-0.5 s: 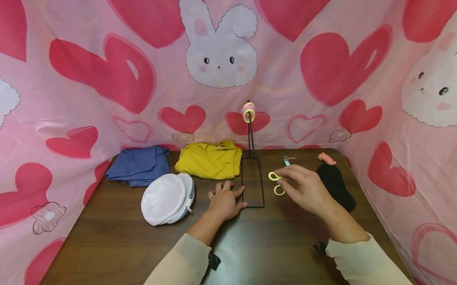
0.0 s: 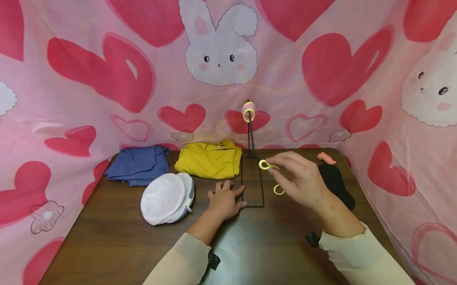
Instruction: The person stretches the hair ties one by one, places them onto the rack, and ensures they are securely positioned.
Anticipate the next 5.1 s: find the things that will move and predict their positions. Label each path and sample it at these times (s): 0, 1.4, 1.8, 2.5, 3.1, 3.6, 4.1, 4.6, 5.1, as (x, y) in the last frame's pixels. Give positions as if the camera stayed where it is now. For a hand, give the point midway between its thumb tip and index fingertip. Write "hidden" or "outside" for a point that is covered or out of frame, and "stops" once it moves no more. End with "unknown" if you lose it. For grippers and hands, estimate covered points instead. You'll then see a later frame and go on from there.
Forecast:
yellow hair tie: (265, 165) (257, 142) (254, 129) (245, 116) (249, 117) stops
right hand: (269, 168) (260, 144) (257, 132) (257, 116) (263, 138) (271, 159) (275, 177) (280, 190) (279, 188)

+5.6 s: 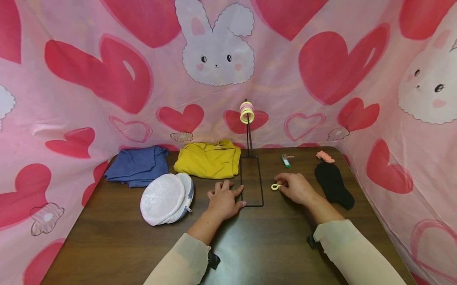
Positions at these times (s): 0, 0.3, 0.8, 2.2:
yellow hair tie: (276, 187) (272, 181) (266, 166) hidden
right hand: (278, 184) (275, 180) (270, 165) unknown

